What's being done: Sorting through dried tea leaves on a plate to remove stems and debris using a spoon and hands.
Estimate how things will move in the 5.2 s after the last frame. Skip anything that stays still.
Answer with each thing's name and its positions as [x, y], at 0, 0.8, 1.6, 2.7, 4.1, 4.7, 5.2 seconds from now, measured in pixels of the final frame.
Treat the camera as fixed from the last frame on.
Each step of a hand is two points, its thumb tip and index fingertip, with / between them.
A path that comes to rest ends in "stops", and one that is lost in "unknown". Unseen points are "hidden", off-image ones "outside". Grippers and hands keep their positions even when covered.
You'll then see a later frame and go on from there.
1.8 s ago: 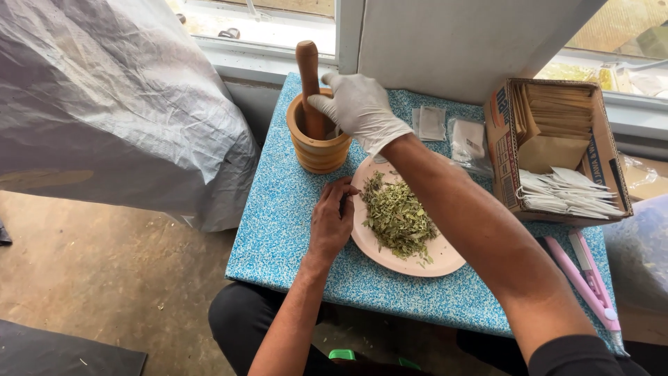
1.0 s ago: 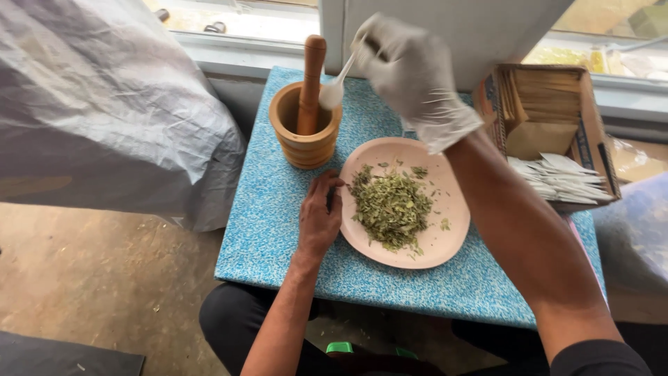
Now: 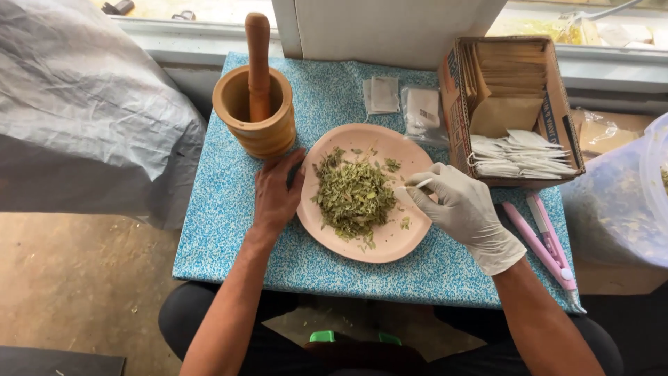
white plastic spoon: [417, 186] [414, 180] [385, 189] [404, 196] [438, 198] [420, 219] [357, 194]
pink plate: [366, 193] [366, 193] [363, 191] [361, 194] [355, 201] [354, 215] [357, 215]
pile of dried tea leaves: [353, 195] [350, 196] [344, 192] [349, 203] [333, 208] stops
left hand: [301, 167]/[303, 148] [293, 191]/[290, 171] [285, 190]/[294, 170] [291, 217]/[285, 179] [278, 188]/[292, 167] [277, 197]/[285, 182] [284, 195]/[293, 174]
right hand: [412, 187]/[410, 184] [415, 178]/[409, 174] [391, 192]/[378, 182] [411, 202]/[399, 189] [441, 194]/[428, 190] [419, 218]/[408, 209] [358, 198]/[350, 184]

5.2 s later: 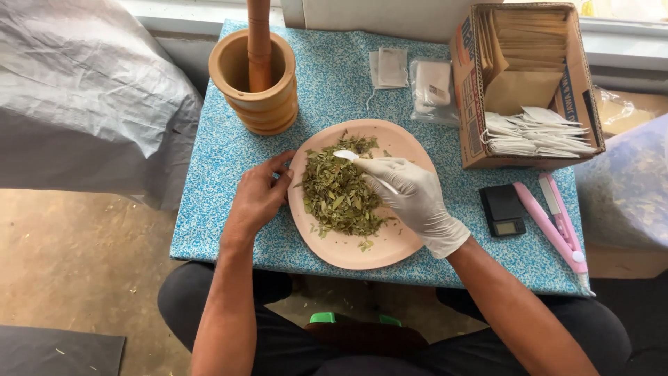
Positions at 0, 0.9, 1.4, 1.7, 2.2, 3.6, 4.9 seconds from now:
white plastic spoon: [365, 170] [435, 167] [406, 146] [378, 164] [400, 182] [403, 211] [397, 227]
left hand: [287, 172]/[296, 150] [288, 167]/[297, 147] [288, 164]/[298, 145] [289, 159]/[299, 141] [291, 159]/[299, 140] [293, 166]/[304, 153] [312, 135]/[328, 124]
right hand: [366, 175]/[357, 160] [435, 167]/[428, 160] [407, 147]/[398, 137] [379, 168]/[370, 154] [403, 190]/[392, 176] [406, 217]/[394, 208] [401, 232]/[386, 224]

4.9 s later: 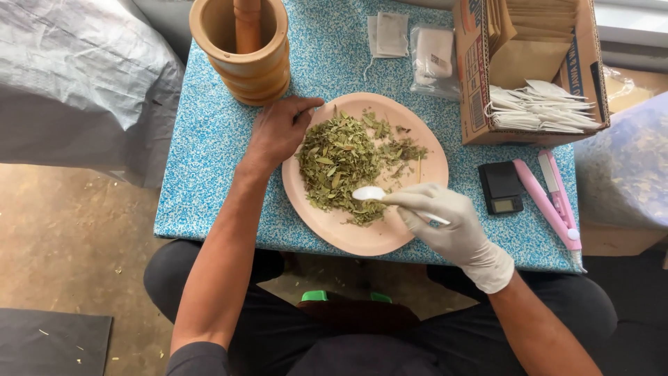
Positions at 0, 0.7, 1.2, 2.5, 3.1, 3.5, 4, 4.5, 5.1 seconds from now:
white plastic spoon: [397, 203] [411, 199] [409, 205] [403, 203] [412, 160] [409, 172] [418, 179] [423, 198] [436, 200]
right hand: [400, 208]/[385, 200] [410, 201]/[397, 196] [409, 207]/[396, 202] [406, 205]/[389, 200] [410, 163]/[399, 151] [408, 172]/[396, 163] [416, 178]/[404, 171] [421, 199]/[409, 194] [433, 196]/[421, 195]

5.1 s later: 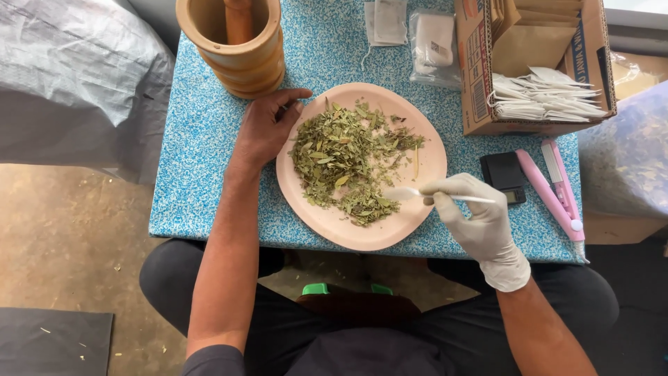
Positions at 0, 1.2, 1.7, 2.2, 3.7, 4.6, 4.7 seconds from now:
white plastic spoon: [436, 195] [430, 176] [423, 176] [441, 174] [405, 144] [418, 166] [403, 172]
left hand: [295, 101]/[309, 88] [295, 100]/[308, 85] [294, 100]/[308, 86] [287, 103]/[301, 90] [283, 107]/[296, 96] stops
right hand: [433, 191]/[421, 190] [430, 172]/[417, 170] [422, 170]/[411, 168] [440, 171]/[431, 167] [401, 143]/[388, 140] [412, 166]/[398, 157] [398, 171]/[384, 163]

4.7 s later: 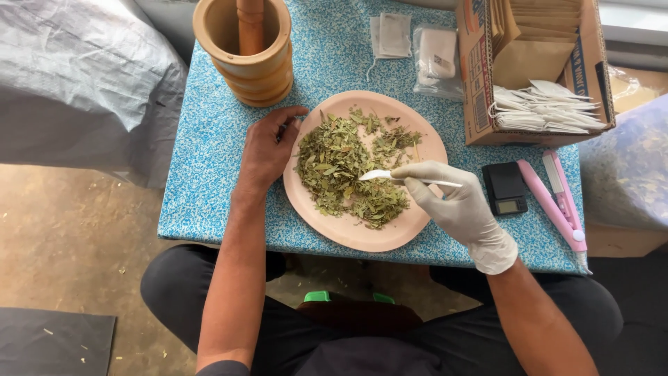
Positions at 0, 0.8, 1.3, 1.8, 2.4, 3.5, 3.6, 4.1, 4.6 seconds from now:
white plastic spoon: [407, 179] [401, 190] [429, 191] [414, 193] [400, 173] [392, 195] [386, 198] [412, 175] [426, 174]
right hand: [402, 178]/[389, 170] [400, 192]/[385, 188] [425, 191]/[413, 186] [412, 195]/[398, 190] [397, 176]/[384, 167] [388, 193]/[375, 190] [382, 200]/[369, 195] [409, 177]/[398, 165] [425, 182]/[422, 167]

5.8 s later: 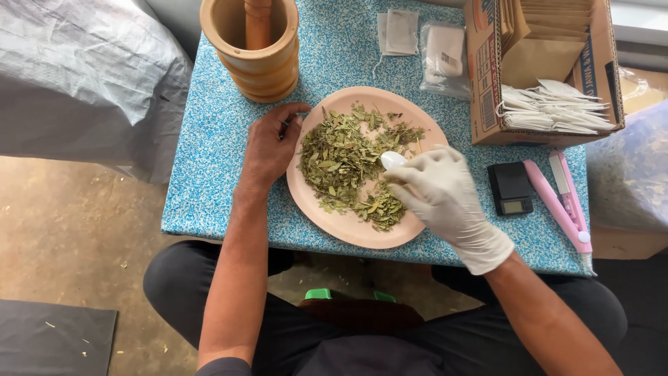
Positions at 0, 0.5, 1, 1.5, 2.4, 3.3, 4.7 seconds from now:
white plastic spoon: [402, 168] [391, 159] stops
right hand: [390, 187]/[386, 176] [362, 193]/[365, 186] [369, 191]/[371, 183] [358, 204]/[367, 196] [423, 133]/[430, 133] [338, 156]/[323, 156] [414, 119]/[412, 105]

